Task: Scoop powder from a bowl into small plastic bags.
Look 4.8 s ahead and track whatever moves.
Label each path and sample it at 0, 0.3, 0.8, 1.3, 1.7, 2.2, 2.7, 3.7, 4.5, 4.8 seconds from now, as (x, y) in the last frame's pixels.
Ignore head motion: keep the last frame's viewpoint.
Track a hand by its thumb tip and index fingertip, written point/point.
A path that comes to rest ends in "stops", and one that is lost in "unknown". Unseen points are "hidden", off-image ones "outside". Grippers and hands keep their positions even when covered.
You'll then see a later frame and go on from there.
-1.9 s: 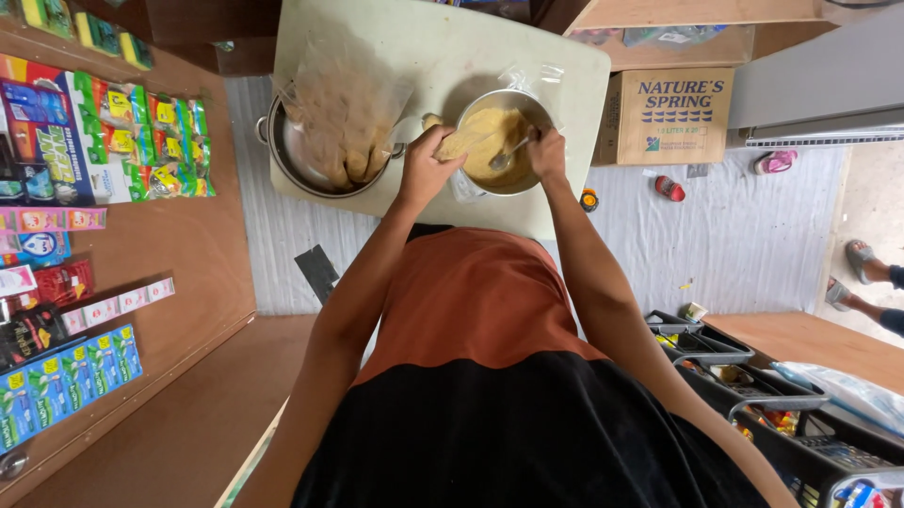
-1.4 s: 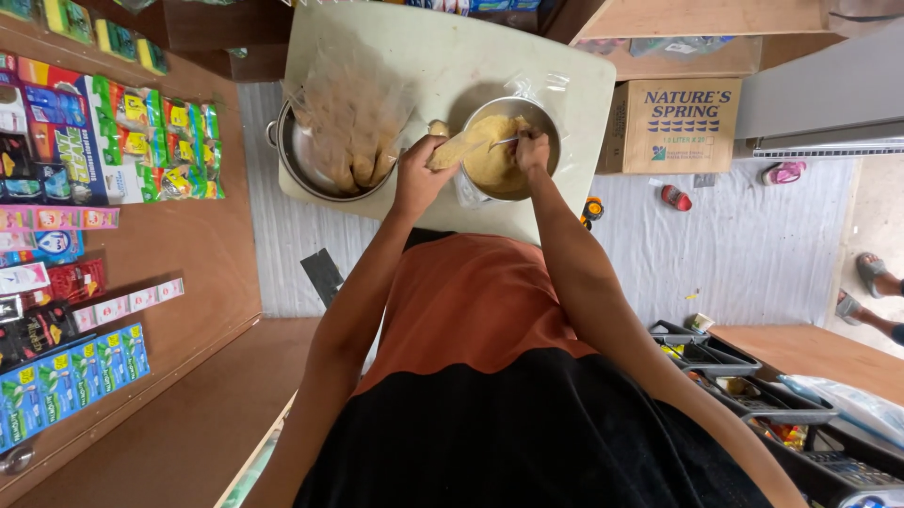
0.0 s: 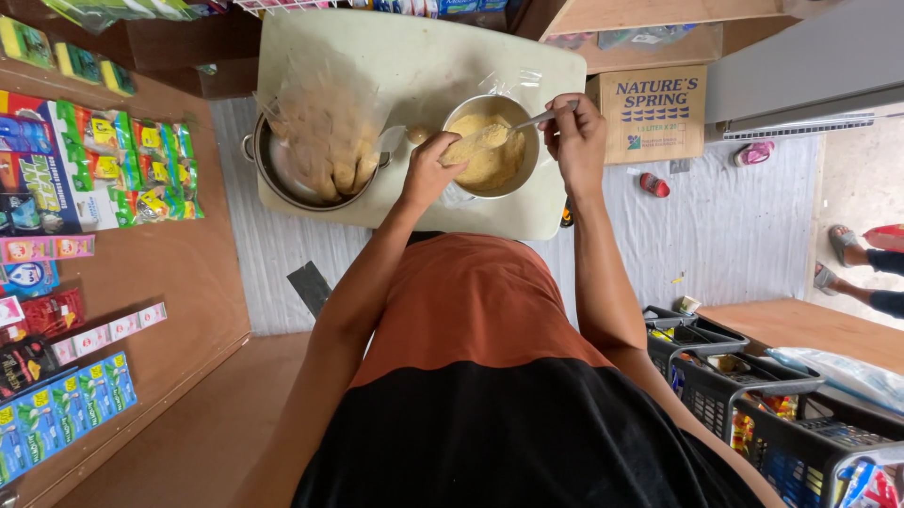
metal spoon: (525, 124) (486, 142) (530, 109) (494, 144) (498, 137) (541, 118) (516, 132) (508, 127) (490, 151) (522, 122)
small clear bag of powder: (463, 148) (463, 149) (453, 147) (442, 145) (441, 148) (458, 152) (460, 150) (448, 145) (439, 149) (447, 150)
right hand: (562, 102)/(551, 111) (501, 147)/(497, 142) (571, 106)/(563, 108) (495, 149)/(492, 141) (509, 146)/(496, 136) (575, 117)/(562, 111) (537, 131)/(525, 125) (535, 145)/(526, 132) (504, 155)/(500, 144) (548, 121)/(542, 118)

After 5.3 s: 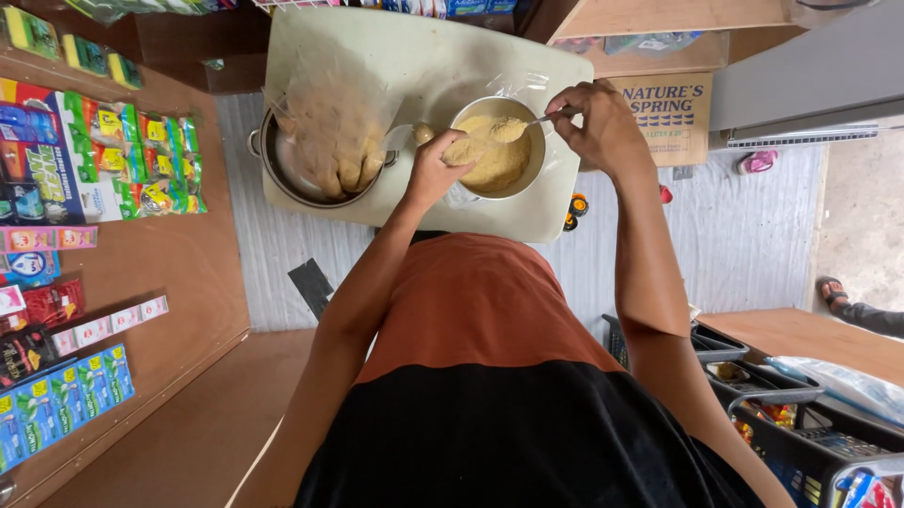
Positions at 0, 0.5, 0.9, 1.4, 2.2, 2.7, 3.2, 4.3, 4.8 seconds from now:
metal spoon: (535, 121) (497, 136) (536, 119) (516, 135) (492, 166) (515, 133) (537, 112) (495, 139) (560, 94)
left hand: (475, 161)/(467, 137) (485, 159)/(474, 135) (481, 156)/(469, 130) (470, 152)/(457, 126) (461, 152)/(450, 127) (463, 152)/(453, 129) (472, 157)/(461, 134) (489, 160)/(479, 135) (479, 153)/(468, 127)
right hand: (558, 119)/(552, 112) (510, 134)/(508, 124) (565, 119)/(564, 113) (532, 144)/(528, 137) (504, 168)/(500, 161) (532, 136)/(520, 129) (558, 110)/(556, 103) (505, 140)/(502, 132) (601, 84)/(597, 83)

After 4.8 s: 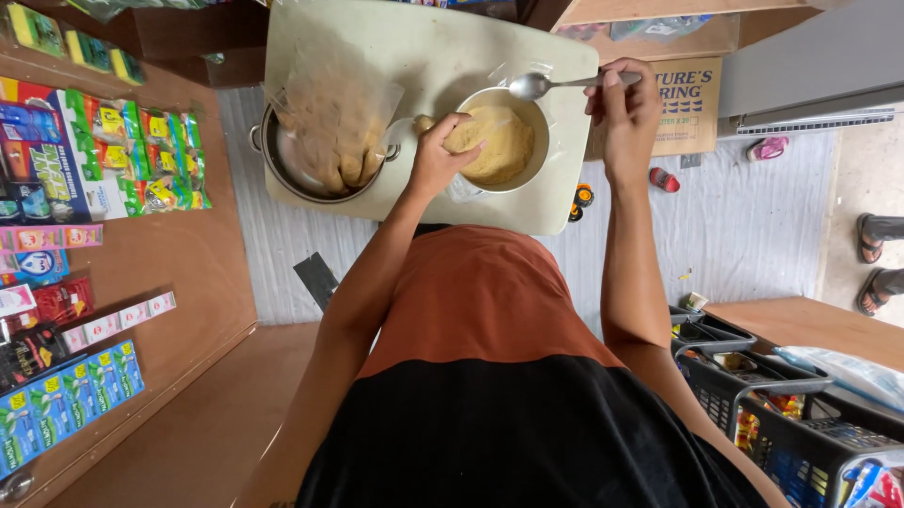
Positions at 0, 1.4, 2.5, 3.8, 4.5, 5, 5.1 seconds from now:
metal spoon: (568, 83) (516, 121) (537, 113) (524, 143) stops
small clear bag of powder: (463, 137) (443, 141) (469, 143) (467, 125) (489, 118) (496, 127) (504, 126)
left hand: (485, 145)/(473, 119) (458, 152)/(448, 128) (485, 155)/(475, 129) (487, 132)/(473, 106) (505, 131)/(494, 106) (508, 138)/(504, 94) (507, 132)/(510, 99)
right hand: (610, 71)/(606, 71) (538, 110)/(528, 114) (563, 92)/(554, 102) (526, 140)/(528, 135) (530, 125)/(542, 94) (526, 118)/(527, 108) (529, 119)/(528, 109)

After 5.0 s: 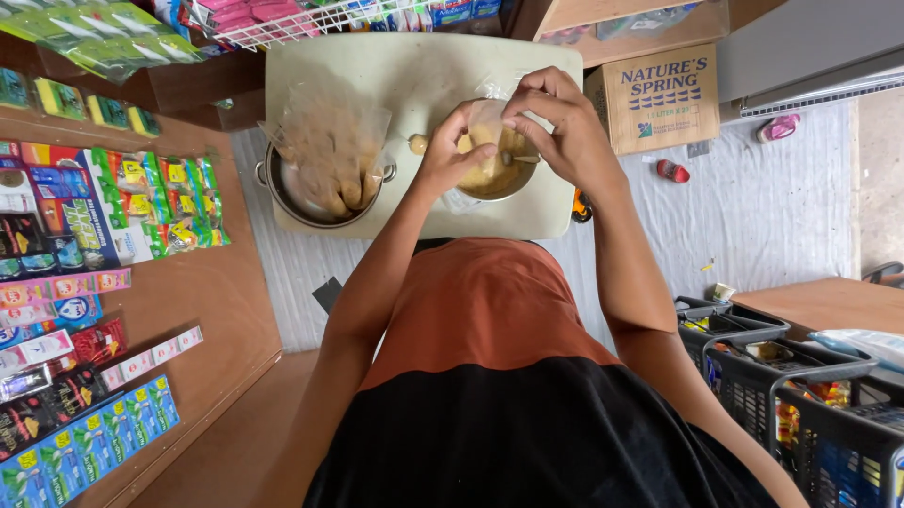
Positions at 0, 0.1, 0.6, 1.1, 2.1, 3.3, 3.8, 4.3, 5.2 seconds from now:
small clear bag of powder: (484, 135) (492, 133) (506, 127) (441, 170) (305, 167) hidden hidden hidden hidden
metal bowl of yellow powder: (493, 152) (493, 152) (493, 152) (493, 152) (493, 152) (493, 152) (501, 136) (477, 149) (477, 149)
steel pot with filled bags: (325, 171) (325, 171) (325, 171) (325, 171) (325, 171) (325, 171) (325, 171) (325, 171) (303, 150)
left hand: (498, 145)/(490, 103) (496, 139)/(496, 107) (507, 111)/(509, 95) (443, 157)/(445, 150) (308, 156)/(313, 157) (424, 142)/(420, 130) (454, 152)/(451, 150) (250, 141)/(234, 133) (269, 189)/(236, 179)
right hand: (511, 123)/(511, 113) (514, 124)/(511, 115) (497, 155)/(511, 95) (442, 201)/(437, 187) (397, 206)/(396, 194) (544, 138)/(551, 133) (522, 167)/(531, 159) (414, 164)/(418, 166) (339, 121)/(345, 112)

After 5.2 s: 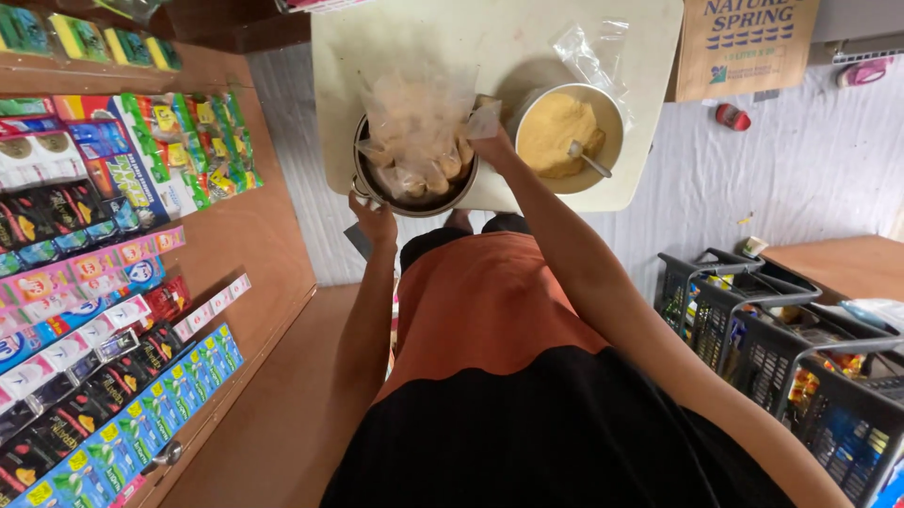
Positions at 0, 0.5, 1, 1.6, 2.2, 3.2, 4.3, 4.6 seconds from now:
small clear bag of powder: (484, 104) (484, 104) (484, 104) (484, 104) (484, 104) (567, 86) (690, 187) (694, 196)
metal bowl of yellow powder: (568, 137) (568, 137) (591, 121) (573, 118) (604, 108) (609, 149) stops
steel pot with filled bags: (415, 155) (461, 151) (421, 158) stops
empty clear plastic bags: (593, 56) (593, 56) (593, 56) (605, 38) (622, 58) stops
left hand: (389, 202)/(355, 190) (469, 154)/(463, 142) (595, 119)/(579, 90) (574, 112)/(571, 131) (593, 104)/(587, 111) (574, 87)/(579, 71) (753, 220)/(761, 212) (750, 227)/(746, 220)
right hand: (462, 129)/(465, 117) (586, 132)/(580, 120) (710, 102)/(697, 103) (647, 58)/(655, 41) (708, 61)/(699, 58) (713, 159)/(711, 150) (729, 223)/(732, 191) (731, 231)/(732, 201)

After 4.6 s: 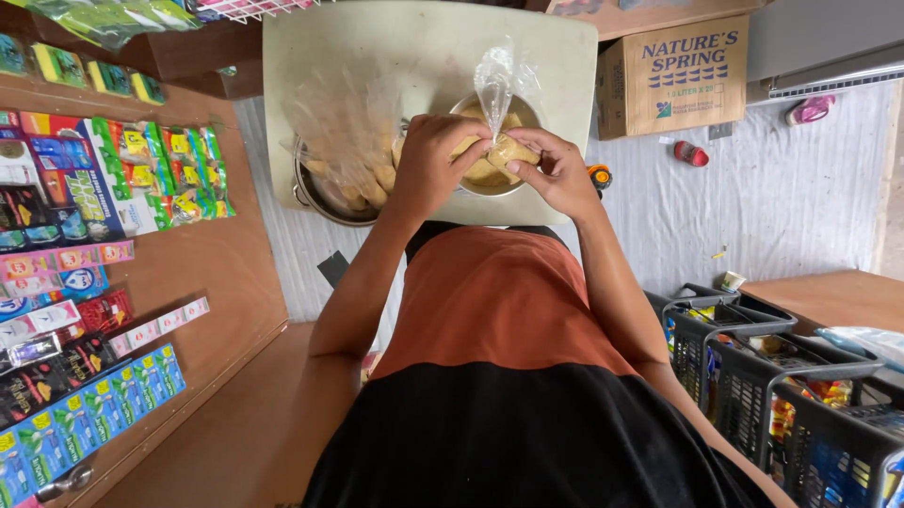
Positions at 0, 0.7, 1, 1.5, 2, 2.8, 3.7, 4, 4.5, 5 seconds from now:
small clear bag of powder: (508, 151) (502, 145) (500, 137) stops
left hand: (490, 142)/(485, 135) (491, 142)/(487, 125) (493, 142)/(484, 128) (489, 141)/(481, 134) (487, 135)/(478, 123) (490, 140)/(482, 135) (482, 143)/(477, 140) (495, 133)/(488, 119) (486, 120)/(477, 123) (482, 131)/(483, 116)
right hand: (509, 165)/(506, 136) (506, 147)/(510, 117) (501, 138)/(509, 112) (493, 142)/(502, 120) (496, 139)/(507, 120) (500, 133)/(511, 123) (500, 140)/(508, 128) (494, 138)/(502, 131) (505, 149)/(506, 135) (511, 137)/(511, 123)

